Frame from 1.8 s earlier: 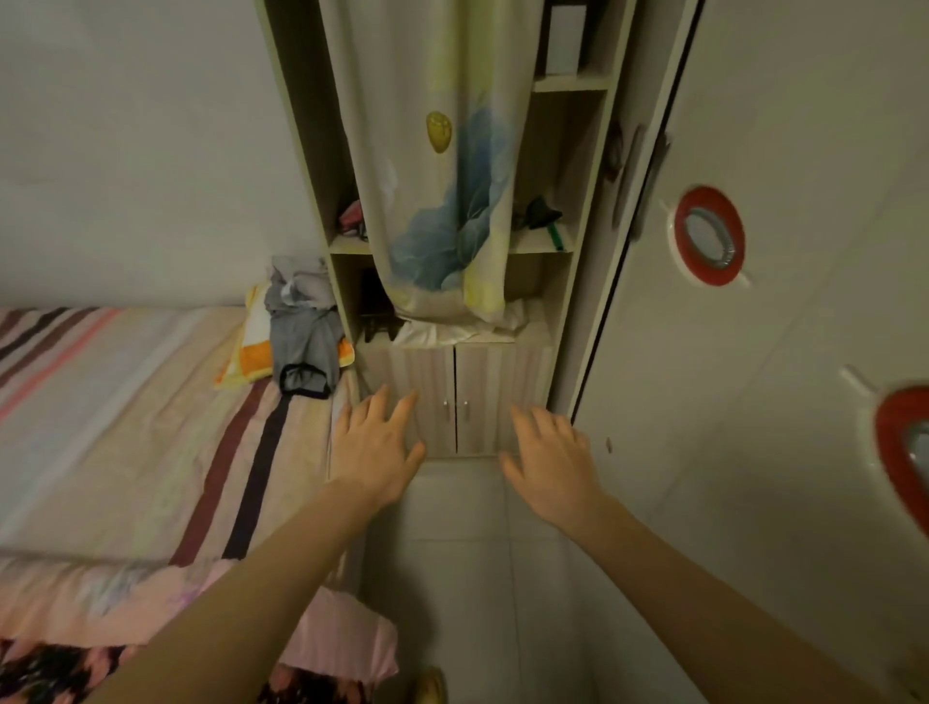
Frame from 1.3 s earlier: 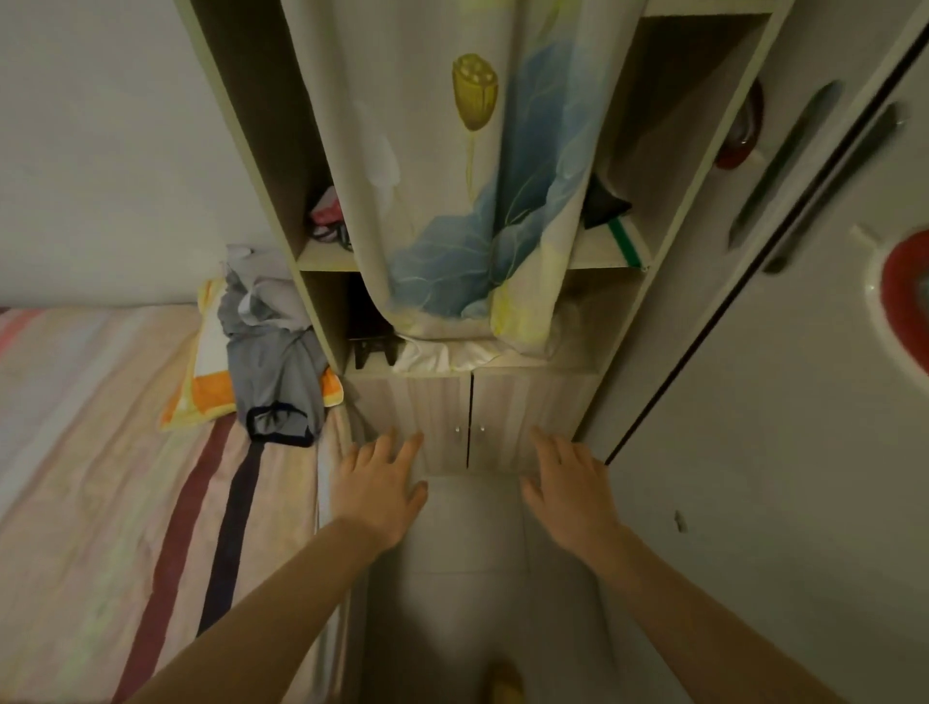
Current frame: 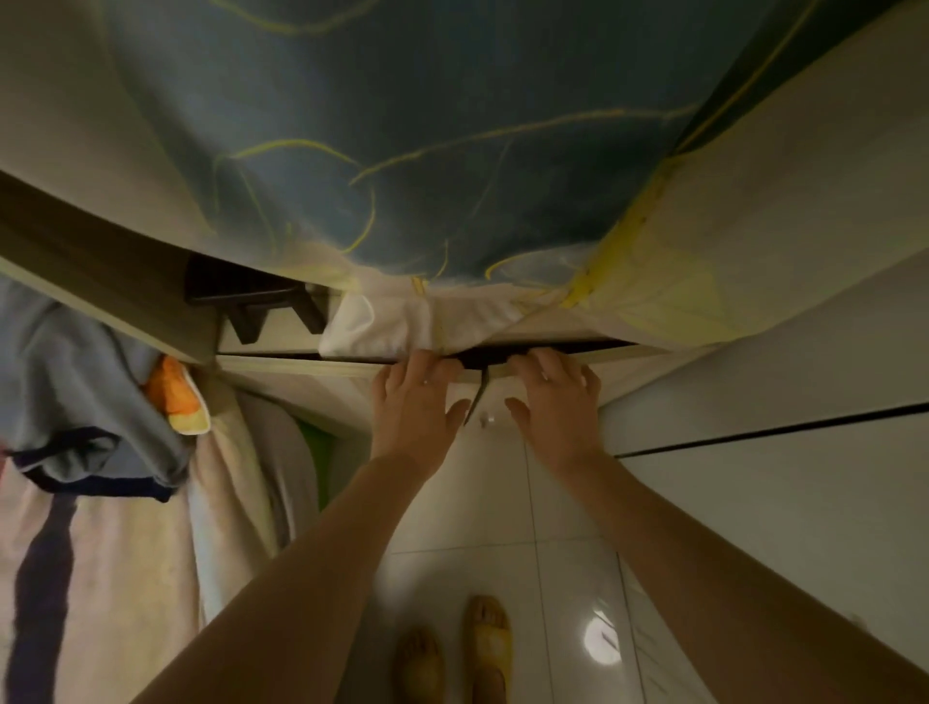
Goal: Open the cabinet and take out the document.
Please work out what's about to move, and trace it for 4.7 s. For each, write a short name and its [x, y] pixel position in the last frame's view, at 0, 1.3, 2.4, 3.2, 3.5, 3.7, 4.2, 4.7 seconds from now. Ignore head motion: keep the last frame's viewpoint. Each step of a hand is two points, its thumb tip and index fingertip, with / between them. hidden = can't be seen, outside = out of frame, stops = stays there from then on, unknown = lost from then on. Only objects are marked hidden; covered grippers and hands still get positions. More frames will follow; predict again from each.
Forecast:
light wood cabinet door: [353, 398] [313, 463] [308, 465] [308, 465] [308, 465] [308, 465] [308, 465] hidden
light wood cabinet door: [598, 382] [656, 456] [676, 433] [676, 433] [676, 433] [676, 433] [676, 433] hidden
white stapled paper document: hidden [501, 374] [476, 349] [471, 391] [491, 429] [521, 471] outside hidden
left hand: [467, 398]/[459, 362] [383, 582]/[358, 528] [440, 392]/[420, 376] [419, 426]/[405, 393] [428, 463]/[417, 421] [445, 506]/[430, 454] outside/[381, 591] unknown
right hand: [511, 405]/[514, 362] [693, 604]/[673, 540] [525, 383]/[528, 363] [534, 419]/[534, 391] [565, 449]/[562, 418] [609, 495]/[606, 456] outside/[858, 663] unknown

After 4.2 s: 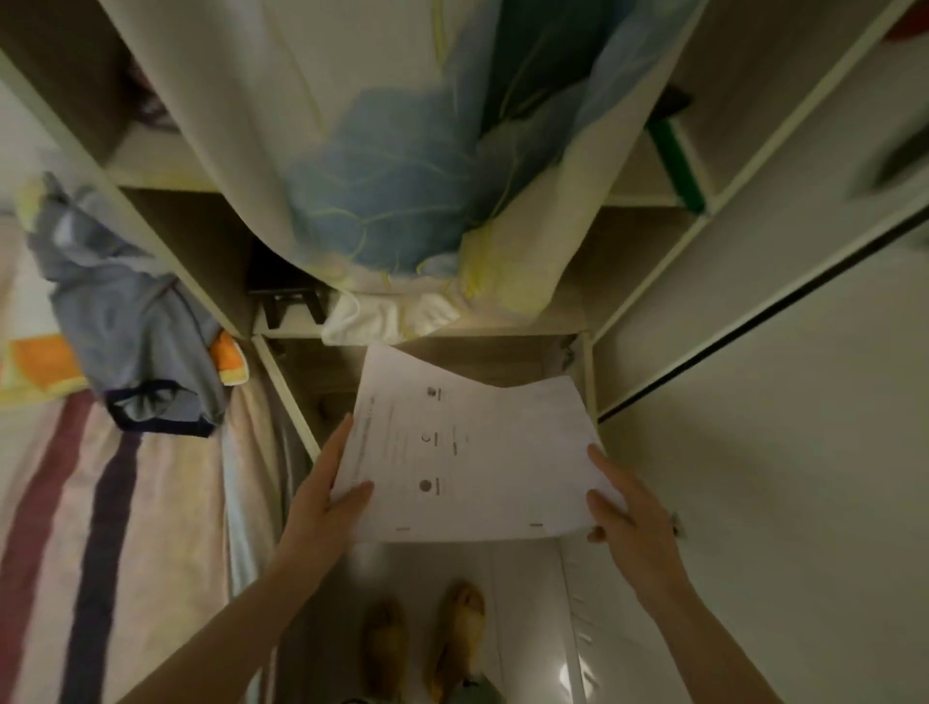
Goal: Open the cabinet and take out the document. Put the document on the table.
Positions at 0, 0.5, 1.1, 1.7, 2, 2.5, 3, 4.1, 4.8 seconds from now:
white stapled paper document: [472, 456] [513, 581] hidden hidden hidden hidden hidden hidden hidden
left hand: [380, 480]/[359, 418] [321, 626]/[288, 472] unknown
right hand: [587, 491]/[584, 446] [660, 538]/[651, 452] unknown

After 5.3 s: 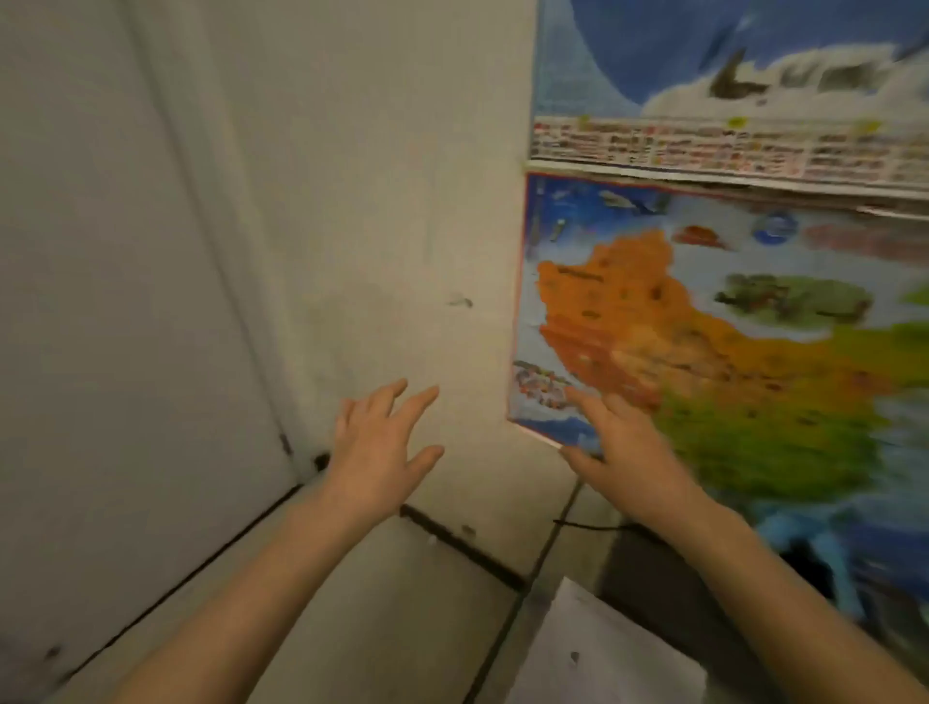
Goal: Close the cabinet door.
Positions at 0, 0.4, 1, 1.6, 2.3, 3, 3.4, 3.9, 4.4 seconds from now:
left hand: [440, 442]/[432, 383] outside unknown
right hand: [556, 441]/[565, 377] outside unknown

